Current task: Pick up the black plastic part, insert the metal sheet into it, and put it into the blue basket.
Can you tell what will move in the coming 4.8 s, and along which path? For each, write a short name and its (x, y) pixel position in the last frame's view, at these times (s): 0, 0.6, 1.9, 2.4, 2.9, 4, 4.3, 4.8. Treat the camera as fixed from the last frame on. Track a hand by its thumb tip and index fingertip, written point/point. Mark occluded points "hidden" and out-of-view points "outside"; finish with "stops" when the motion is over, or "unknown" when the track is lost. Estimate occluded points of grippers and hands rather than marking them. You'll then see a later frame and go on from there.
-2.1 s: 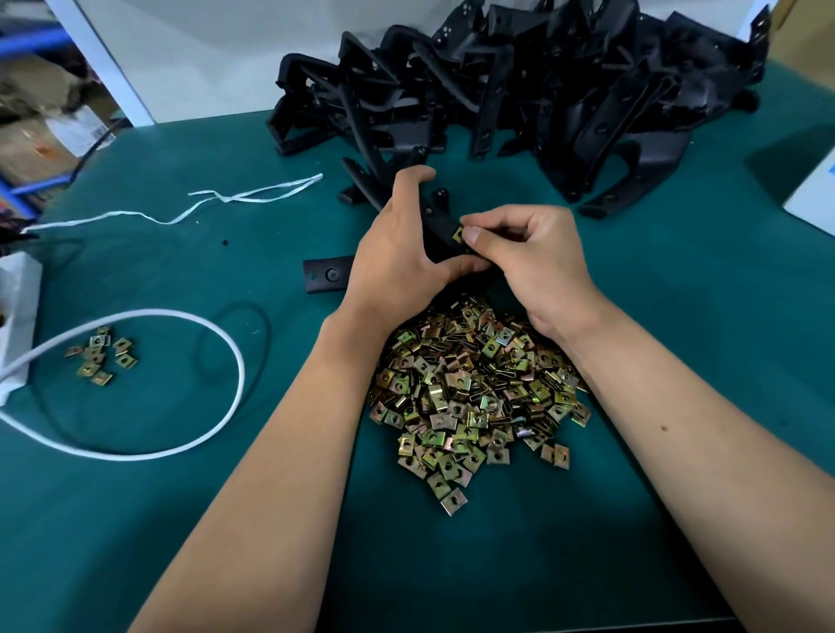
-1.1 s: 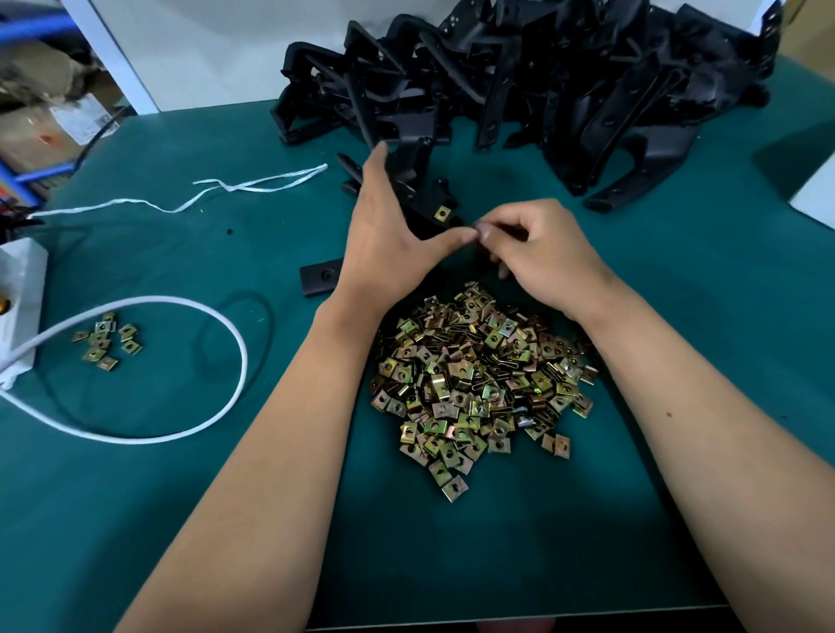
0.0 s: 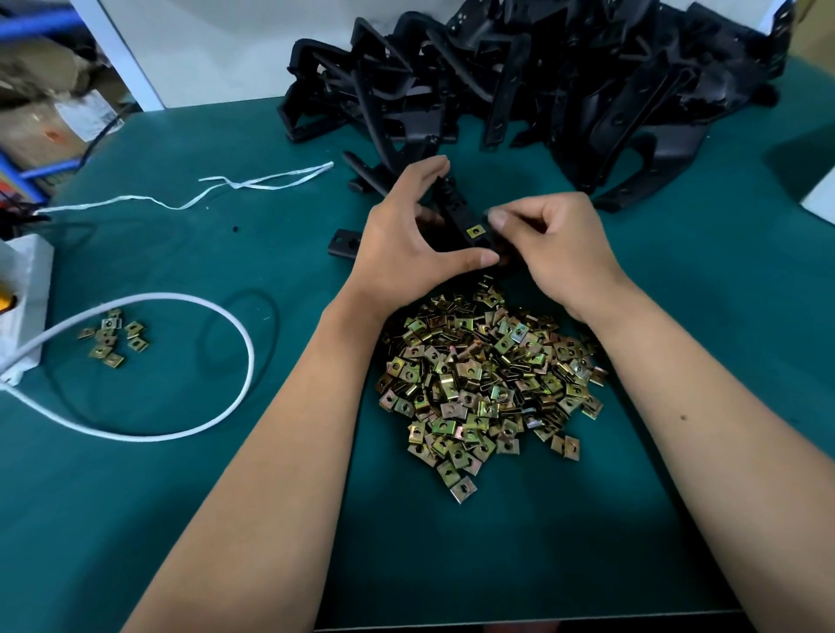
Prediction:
black plastic bracket: (454, 224) (480, 229) (480, 228) (474, 224) (571, 181) outside hidden hidden
brass metal clip: (476, 232) (502, 241) (505, 237) hidden hidden hidden hidden hidden
brass metal clip: (491, 213) (508, 205) (489, 202) (487, 202) hidden hidden hidden hidden
left hand: (497, 250)/(439, 162) (518, 268)/(477, 149) (529, 265)/(478, 156) (500, 258)/(478, 157) (704, 237)/(743, 115) outside outside (470, 179)/(478, 156)
right hand: (492, 217)/(479, 217) (514, 187)/(503, 224) (523, 183)/(495, 210) (481, 209)/(495, 216) (685, 201)/(702, 207) outside outside (525, 223)/(536, 211)

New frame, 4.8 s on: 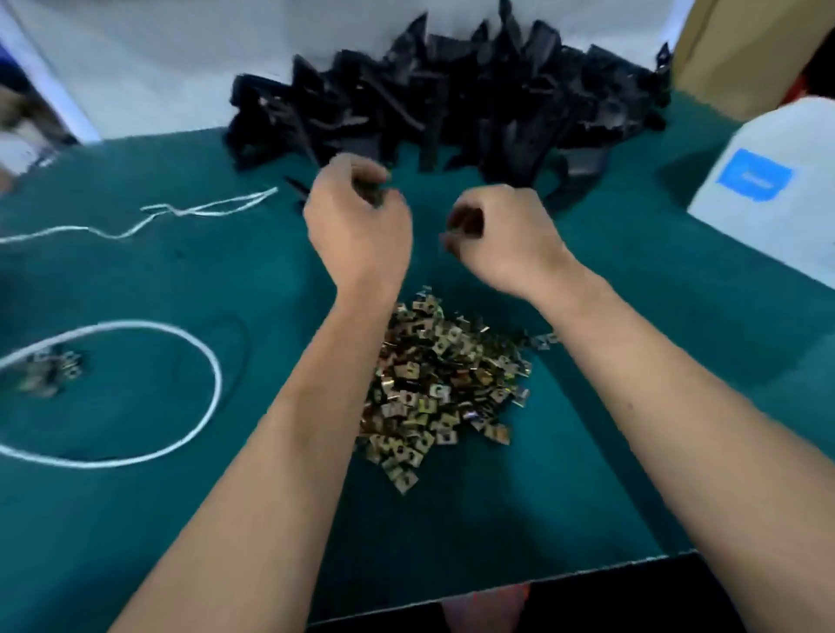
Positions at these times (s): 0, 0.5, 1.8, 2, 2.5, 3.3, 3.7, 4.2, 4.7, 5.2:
black plastic bracket: (300, 193) (339, 219) (311, 212) (316, 217) (316, 218) (318, 220) (324, 215) (315, 207) (313, 216) (336, 225)
brass metal clip: hidden hidden (405, 234) (395, 224) (384, 227) (379, 234) (378, 239) (363, 251) (363, 249) (374, 251)
brass metal clip: hidden hidden hidden hidden hidden hidden hidden hidden (407, 246) (410, 216)
left hand: (385, 199)/(390, 179) (322, 199)/(315, 222) (353, 231)/(351, 222) (363, 257)/(358, 234) (364, 257)/(359, 230) (361, 261)/(349, 231) (364, 255)/(350, 228) (354, 218)/(352, 210) (356, 209)/(353, 207) (369, 222)/(362, 216)
right hand: (441, 236)/(451, 225) (359, 205)/(363, 193) (412, 237)/(401, 240) (401, 227)/(392, 227) (390, 230)/(386, 227) (386, 231)/(384, 239) (389, 232)/(386, 242) (407, 305)/(405, 295) (422, 238)/(406, 243) (417, 221)/(415, 214)

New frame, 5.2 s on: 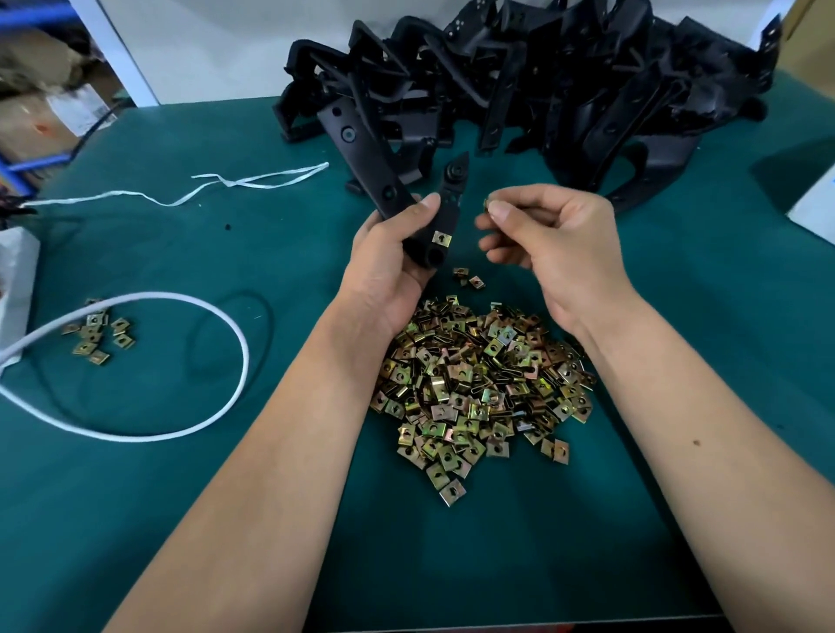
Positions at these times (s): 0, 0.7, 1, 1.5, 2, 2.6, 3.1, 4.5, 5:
black plastic bracket: (402, 206) (411, 210) (414, 210) (423, 214) (417, 215) (514, 188) outside hidden hidden
brass metal clip: (442, 239) (450, 244) (452, 243) (468, 248) (462, 245) hidden hidden hidden hidden
left hand: (442, 206)/(433, 199) (450, 213)/(443, 205) (450, 209)/(449, 206) (462, 221)/(458, 218) (460, 221)/(448, 213) (544, 221)/(527, 182) outside outside (544, 218)/(559, 203)
right hand: (495, 209)/(492, 201) (495, 202)/(480, 217) (489, 206)/(477, 222) (498, 204)/(484, 223) (495, 205)/(478, 243) (559, 176)/(546, 211) outside outside (561, 244)/(544, 233)

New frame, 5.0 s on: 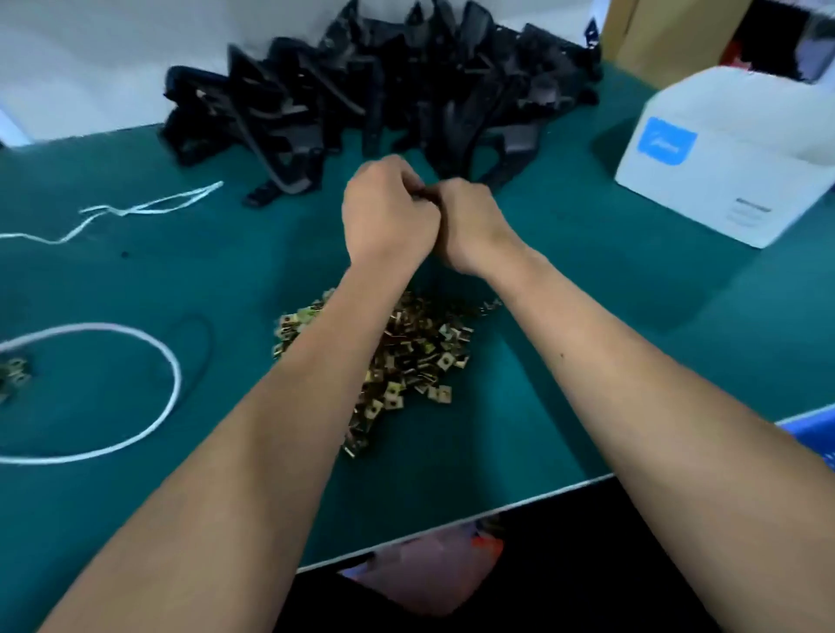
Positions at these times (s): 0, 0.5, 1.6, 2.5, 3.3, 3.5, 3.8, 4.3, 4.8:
black plastic bracket: (287, 176) (269, 179) (267, 177) (269, 202) (278, 204) (281, 206) (285, 207) (284, 206) (300, 212)
brass metal clip: hidden hidden hidden hidden (363, 201) (360, 207) (354, 209) (348, 214) (351, 226)
left hand: (407, 205)/(418, 191) (261, 224)/(252, 202) (269, 196)/(239, 184) (323, 225)/(318, 210) (326, 225)/(326, 213) (325, 223)/(325, 214) (328, 223)/(331, 212) (329, 224)/(331, 214) (342, 239)/(345, 219)
right hand: (429, 225)/(417, 219) (314, 230)/(275, 164) (294, 207)/(297, 188) (358, 215)/(358, 210) (368, 209)/(358, 205) (368, 209)/(358, 199) (357, 216)/(353, 202) (353, 222)/(349, 212) (359, 229)/(361, 194)

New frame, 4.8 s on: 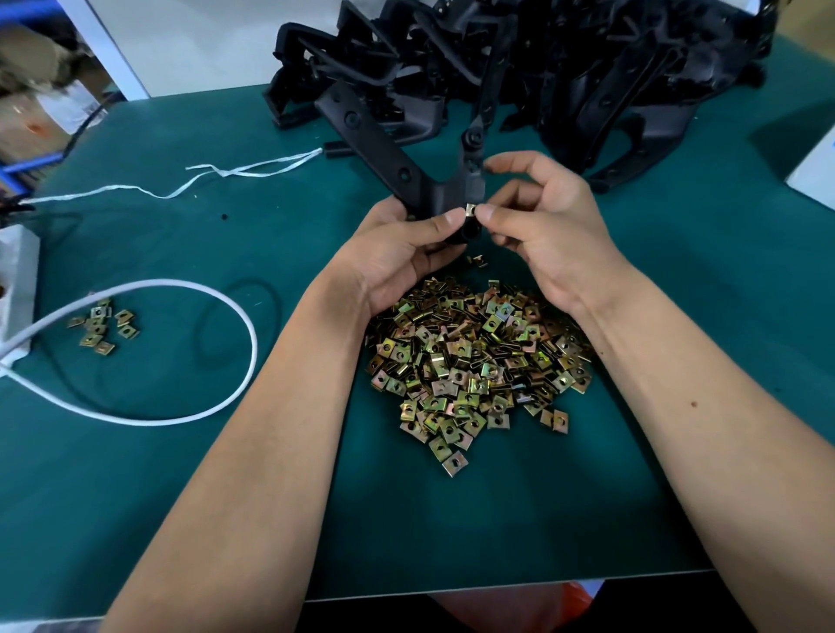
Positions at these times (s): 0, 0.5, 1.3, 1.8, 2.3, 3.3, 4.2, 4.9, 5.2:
black plastic bracket: (420, 189) (366, 172) (380, 188) (399, 192) (400, 191) (412, 199) (811, 132) outside hidden
brass metal clip: (470, 210) (426, 181) (433, 215) (443, 233) (442, 233) (451, 241) hidden hidden hidden
brass metal clip: hidden (472, 261) (485, 208) (470, 194) (467, 196) (464, 200) hidden hidden hidden
left hand: (457, 224)/(461, 202) (424, 194)/(398, 179) (428, 185)/(405, 177) (446, 194)/(432, 188) (446, 196)/(434, 192) (454, 205)/(441, 194) (825, 160)/(829, 122) outside outside
right hand: (479, 214)/(487, 174) (471, 274)/(474, 256) (487, 210)/(487, 186) (476, 199)/(474, 190) (475, 203)/(487, 185) (469, 206)/(496, 191) (815, 150)/outside outside outside

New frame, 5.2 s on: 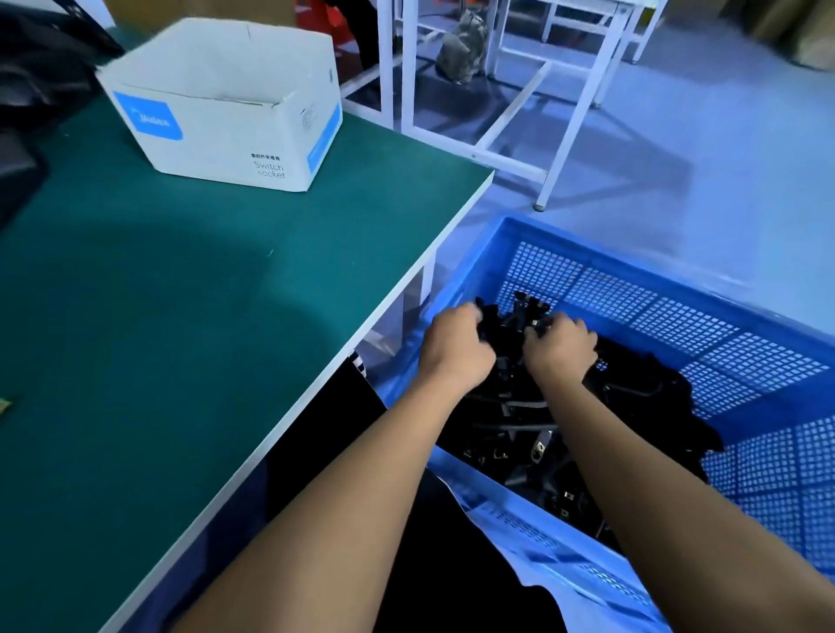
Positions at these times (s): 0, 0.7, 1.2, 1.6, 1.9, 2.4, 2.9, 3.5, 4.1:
bunch of black plastic parts: (26, 98) (26, 98) outside outside outside outside hidden hidden hidden
left hand: (469, 344)/(477, 324) outside outside outside outside outside outside outside outside
right hand: (530, 329)/(548, 326) (2, 248)/(2, 225) outside outside outside outside outside outside outside

